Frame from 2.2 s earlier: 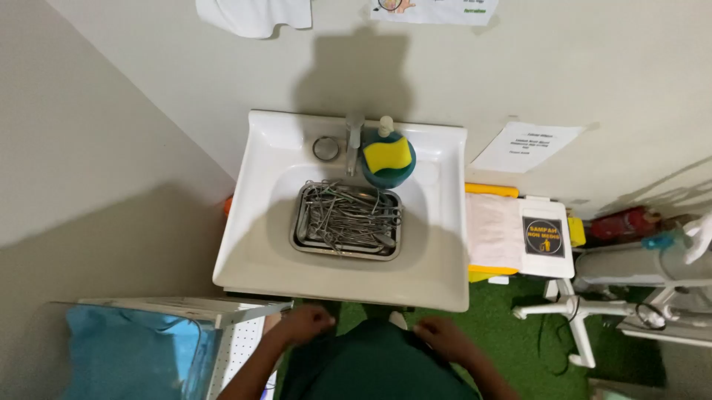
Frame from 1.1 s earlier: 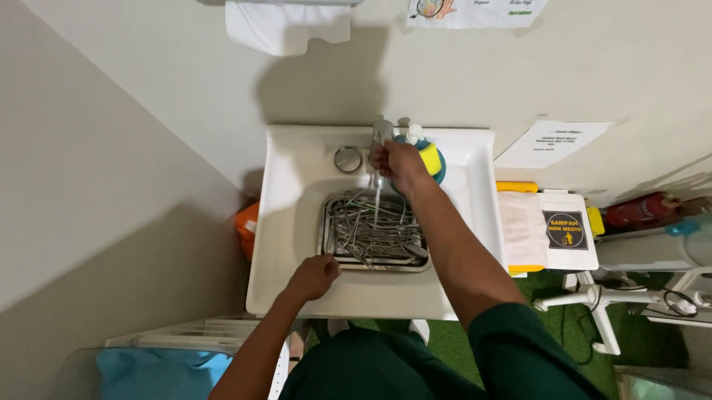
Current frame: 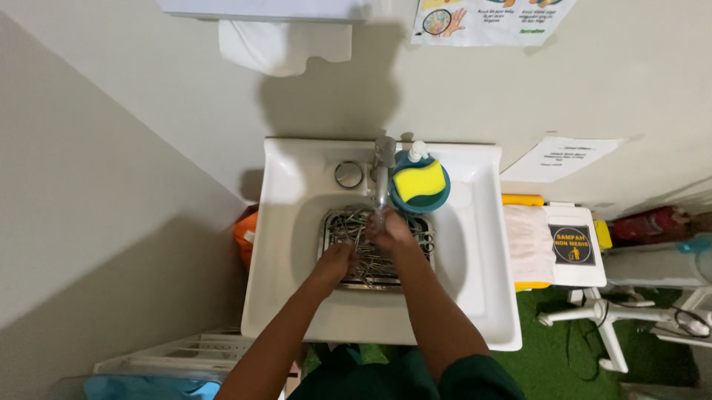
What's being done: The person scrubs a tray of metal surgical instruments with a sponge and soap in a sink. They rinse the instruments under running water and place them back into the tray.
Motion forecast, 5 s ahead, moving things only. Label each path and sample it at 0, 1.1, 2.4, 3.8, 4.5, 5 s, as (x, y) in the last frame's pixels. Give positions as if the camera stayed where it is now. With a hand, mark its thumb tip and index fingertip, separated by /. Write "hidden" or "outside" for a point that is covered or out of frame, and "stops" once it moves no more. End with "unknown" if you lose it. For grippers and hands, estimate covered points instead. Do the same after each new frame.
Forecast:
yellow and green sponge: (419, 181) (419, 181) (435, 188) (431, 191) stops
left hand: (350, 242)/(358, 253) (427, 227)/(421, 219) (420, 195)/(414, 177) (420, 188)/(413, 186) (421, 188)/(417, 185) (420, 186)/(419, 183)
right hand: (380, 207)/(376, 210) (427, 149)/(423, 139) (426, 153)/(429, 147) (428, 149)/(431, 149) (429, 148)/(434, 147) (446, 172)/(431, 153)

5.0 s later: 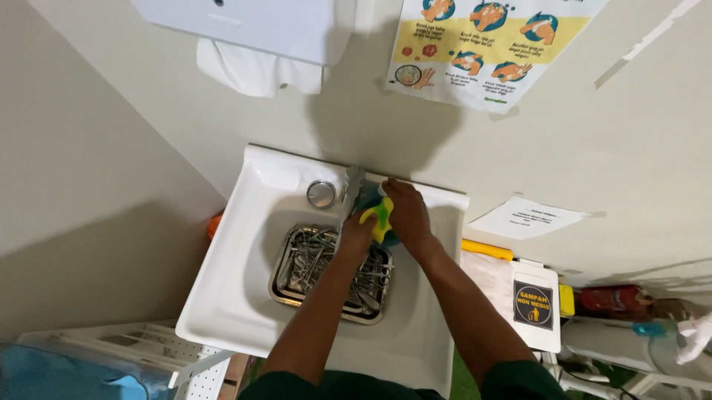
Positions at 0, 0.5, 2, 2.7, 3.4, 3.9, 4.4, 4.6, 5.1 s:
yellow and green sponge: (379, 219) (385, 222) (381, 223) (377, 224) (378, 221) (380, 222) (381, 221) (381, 221) (378, 238)
left hand: (374, 213)/(376, 211) (375, 216)/(377, 215) (374, 218)/(369, 216) (369, 219)/(364, 216) (371, 217)/(371, 213) (372, 219)/(367, 214) (372, 218)/(369, 212) (372, 218)/(371, 213) (371, 239)/(366, 226)
right hand: (395, 205)/(384, 184) (406, 210)/(386, 187) (407, 212)/(385, 189) (398, 210)/(384, 190) (403, 209)/(384, 189) (407, 209)/(384, 190) (410, 209)/(385, 189) (412, 210)/(385, 189) (398, 213)/(386, 184)

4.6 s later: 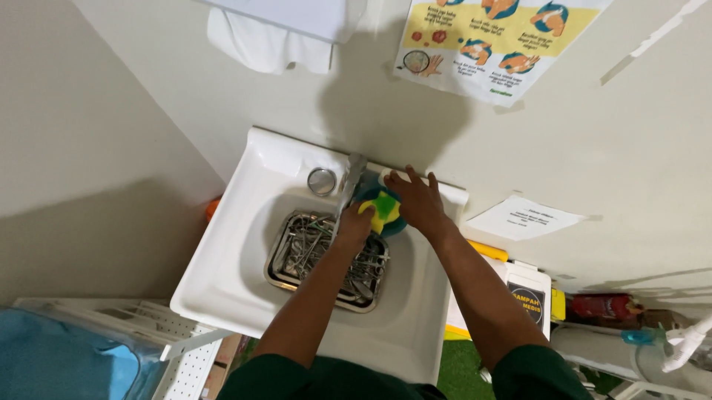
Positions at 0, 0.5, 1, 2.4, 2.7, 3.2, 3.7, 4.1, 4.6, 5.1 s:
yellow and green sponge: (380, 211) (377, 226) (317, 255) (353, 281) (367, 282) (375, 284) (366, 276) (345, 245) (340, 239) (331, 244)
steel surgical forceps: hidden hidden hidden hidden hidden hidden (308, 253) (330, 249) (329, 253) hidden
left hand: (372, 207)/(371, 204) (370, 228)/(366, 216) (314, 263)/(311, 245) (328, 220)/(324, 209) (358, 192)/(363, 174) (310, 246)/(299, 238) (313, 255)/(314, 251) (334, 257)/(342, 251) (331, 238)/(347, 243) (311, 248)/(327, 254)
right hand: (412, 201)/(387, 179) (398, 202)/(387, 173) (350, 233)/(341, 235) (351, 270)/(355, 264) (367, 273)/(372, 266) (381, 276)/(383, 266) (384, 266)/(380, 254) (336, 257)/(342, 223) (327, 259)/(341, 220) (327, 254)/(338, 230)

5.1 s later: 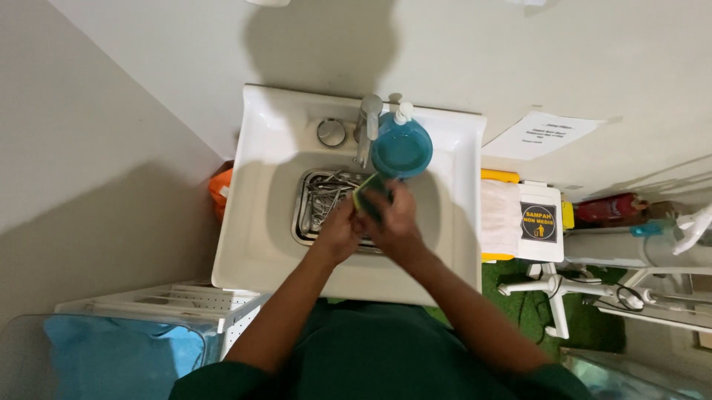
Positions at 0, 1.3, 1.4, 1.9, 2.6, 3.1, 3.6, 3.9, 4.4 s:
yellow and green sponge: (372, 198) (380, 194) (390, 182) (402, 182) (375, 202) (394, 195) (387, 183) (390, 183) (404, 160)
steel surgical forceps: hidden hidden (375, 206) (371, 194) (357, 191) (359, 202) (367, 199) (378, 204) (382, 201)
left hand: (345, 206)/(364, 209) (369, 201)/(378, 198) (374, 205)/(377, 214) (370, 197)/(380, 200) (345, 168)/(369, 173) (336, 173)/(362, 177) (373, 191)/(381, 176) (382, 205)/(391, 192) (377, 209)/(379, 190)
right hand: (368, 209)/(377, 182) (392, 205)/(399, 181) (392, 204)/(392, 180) (397, 180)/(407, 163) (375, 229)/(367, 206) (393, 219)/(382, 198) (388, 201)/(382, 176) (395, 208)/(383, 188) (404, 187)/(394, 166)

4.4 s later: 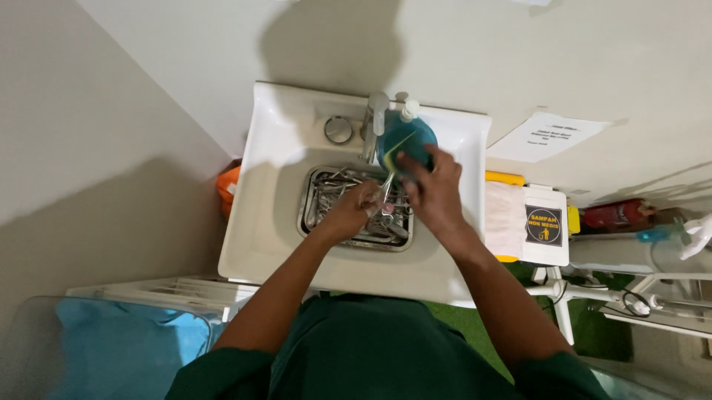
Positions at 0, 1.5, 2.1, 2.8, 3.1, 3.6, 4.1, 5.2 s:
yellow and green sponge: (405, 154) (428, 225) (424, 221) (391, 210) (363, 195) (421, 152) (401, 167) (414, 220)
steel surgical forceps: (383, 194) (294, 194) (292, 199) (289, 205) stops
steel surgical forceps: hidden hidden hidden (322, 204) (356, 171) (387, 176) (388, 186) (294, 198)
left hand: (377, 205)/(380, 186) (300, 212)/(295, 211) (299, 207)/(296, 208) (315, 209)/(312, 210) (350, 174)/(369, 170) (378, 177)/(393, 186) (391, 192)/(393, 177) (297, 212)/(289, 196)
right hand: (404, 182)/(395, 160) (424, 225)/(434, 208) (420, 221)/(430, 205) (388, 210)/(393, 192) (359, 214)/(362, 191) (412, 169)/(419, 145) (403, 186)/(395, 165) (414, 227)/(413, 204)

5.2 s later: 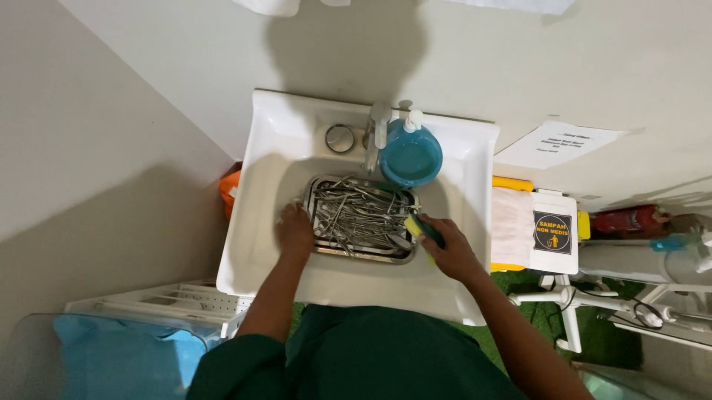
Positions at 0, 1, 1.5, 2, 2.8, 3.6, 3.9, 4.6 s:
yellow and green sponge: (422, 232) (413, 227) (417, 202) (426, 158) (421, 181) (405, 214) (412, 197) (399, 195)
steel surgical forceps: hidden (336, 212) (403, 183) (407, 188) (402, 169) (366, 172) (374, 183) (364, 192)
left hand: (303, 220)/(295, 203) (338, 224)/(332, 224) (405, 199)/(411, 192) (410, 188)/(411, 181) (404, 172)/(414, 170) (355, 143)/(398, 143) (365, 152)/(393, 168) (360, 168)/(371, 177)
right hand: (422, 239)/(421, 215) (412, 229)/(412, 209) (409, 227)/(411, 205) (428, 186)/(419, 172) (430, 178)/(428, 152) (410, 238)/(398, 210) (411, 226)/(398, 200) (405, 222)/(388, 202)

